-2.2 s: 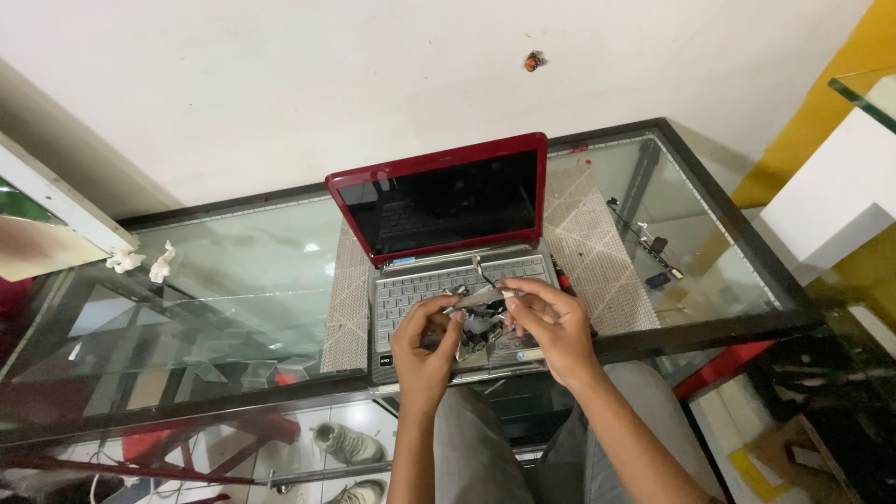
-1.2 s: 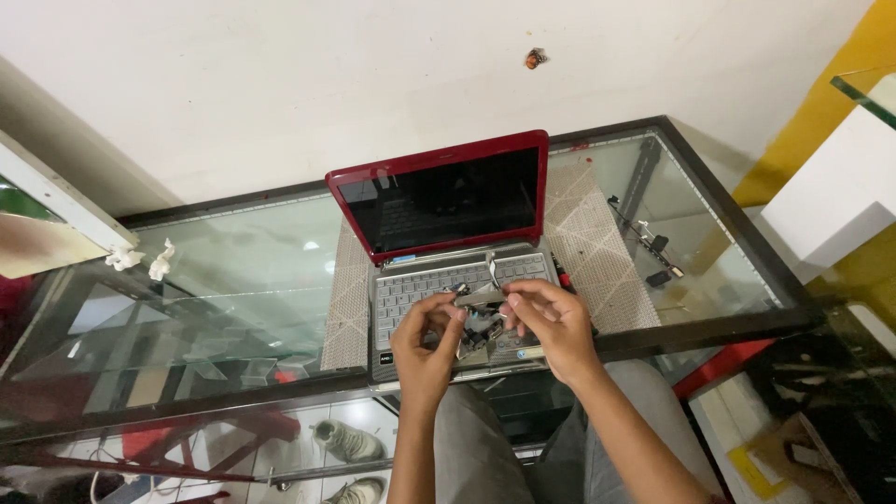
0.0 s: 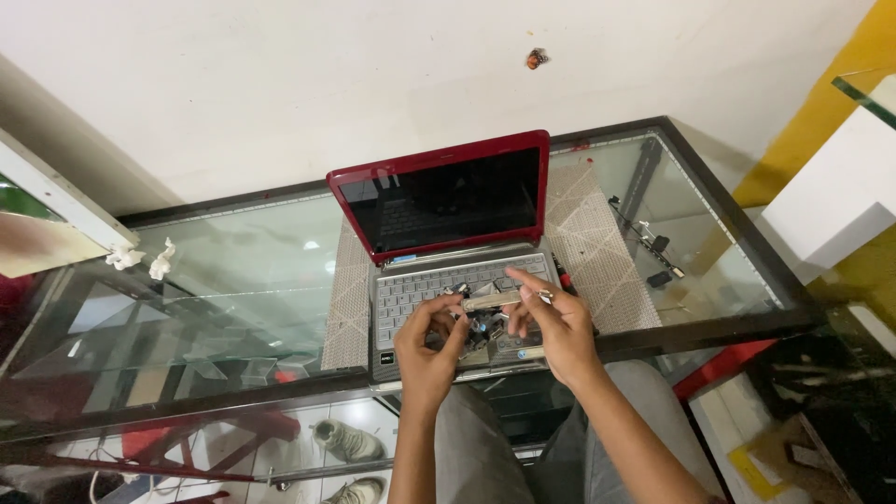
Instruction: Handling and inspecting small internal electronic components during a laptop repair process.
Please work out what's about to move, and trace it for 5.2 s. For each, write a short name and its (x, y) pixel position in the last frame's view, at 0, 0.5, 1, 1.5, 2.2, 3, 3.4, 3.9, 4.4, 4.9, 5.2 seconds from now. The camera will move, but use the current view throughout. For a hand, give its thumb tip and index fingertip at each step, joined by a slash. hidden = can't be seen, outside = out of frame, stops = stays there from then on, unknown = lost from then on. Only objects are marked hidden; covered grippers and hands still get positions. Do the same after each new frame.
small grey ribbon cable with connector: (498, 298) (501, 295) (497, 298) (498, 300) (494, 296) (510, 289) (515, 284) (514, 288) (513, 290) stops
left hand: (466, 319)/(461, 299) (465, 316)/(458, 299) (463, 316)/(456, 298) (462, 312)/(455, 296) (453, 311)/(446, 288) (510, 309)/(513, 300) (516, 285)/(516, 282) (511, 291)/(510, 289) (510, 295)/(510, 294) stops

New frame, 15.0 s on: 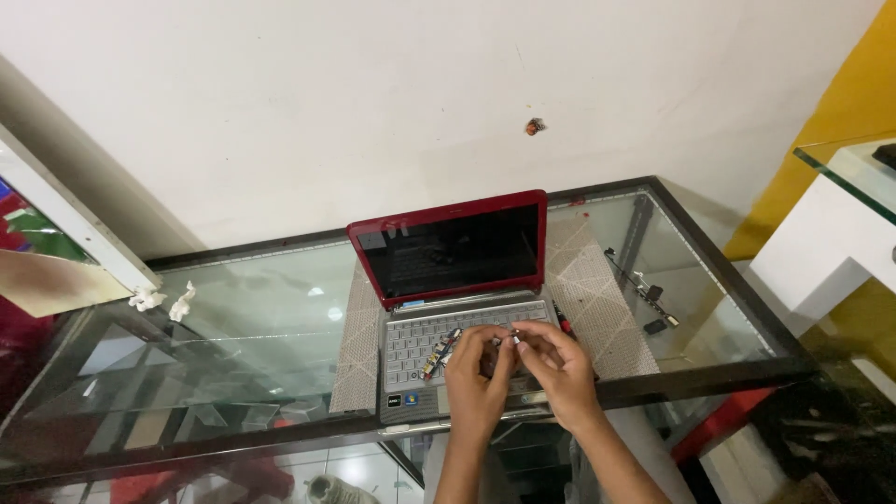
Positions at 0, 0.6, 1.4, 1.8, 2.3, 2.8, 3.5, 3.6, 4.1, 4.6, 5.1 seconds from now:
right hand: (520, 348)/(514, 326) (516, 346)/(511, 328) (521, 342)/(516, 327) (519, 345)/(516, 331) (534, 334)/(532, 329) (536, 336)/(528, 324) (526, 339)/(524, 324) (526, 339)/(525, 324) (531, 334)/(533, 324) (518, 341)/(520, 322) (520, 342)/(522, 324)

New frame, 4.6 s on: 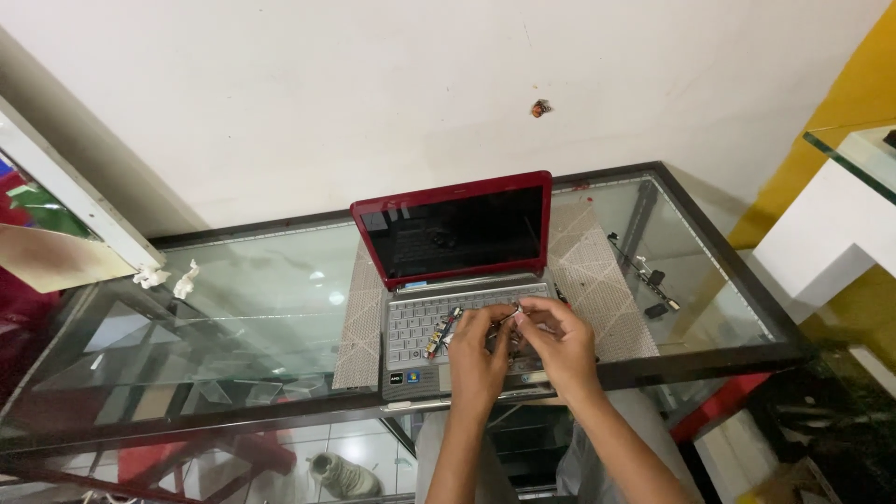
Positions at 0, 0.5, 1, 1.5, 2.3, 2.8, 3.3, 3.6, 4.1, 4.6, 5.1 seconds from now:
left hand: (512, 324)/(515, 314) (515, 324)/(518, 314) (517, 326)/(524, 316) (518, 325)/(514, 312) (522, 333)/(513, 315) (522, 326)/(508, 305) (520, 325)/(509, 306) (519, 324)/(510, 304) (516, 323)/(506, 298) (512, 321)/(505, 309) (507, 321)/(499, 295)

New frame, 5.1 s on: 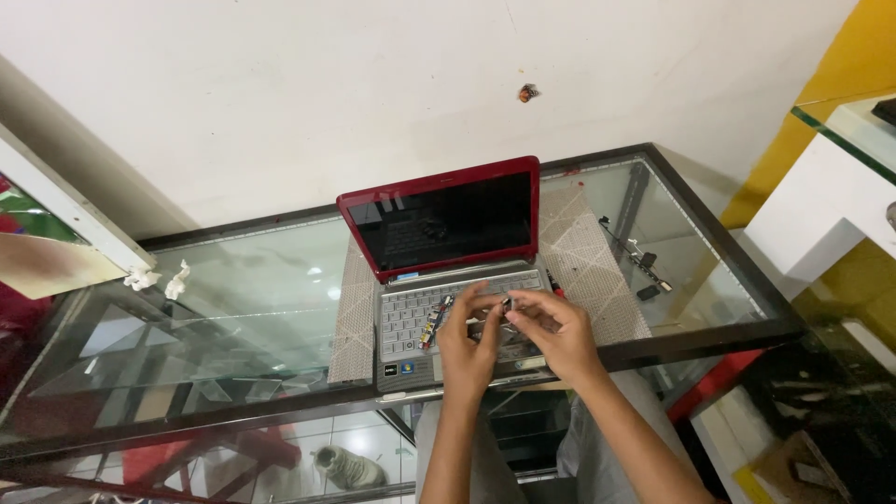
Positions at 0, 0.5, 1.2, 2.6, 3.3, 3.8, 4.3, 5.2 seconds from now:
red and black screwdriver: (560, 293) (560, 293) (560, 293) (568, 299) (586, 269) (587, 284) (589, 293) (589, 293)
left hand: (499, 309)/(490, 282) (507, 315)/(494, 288) (503, 311)/(493, 290) (479, 304)/(478, 295) (480, 305)/(481, 296) (482, 305)/(490, 285) (486, 301)/(490, 283) (501, 309)/(502, 286)
right hand: (510, 314)/(511, 295) (519, 311)/(516, 298) (515, 314)/(513, 294) (563, 306)/(573, 297) (585, 293)/(594, 281) (590, 295)/(596, 286) (496, 321)/(497, 299) (528, 300)/(539, 273)

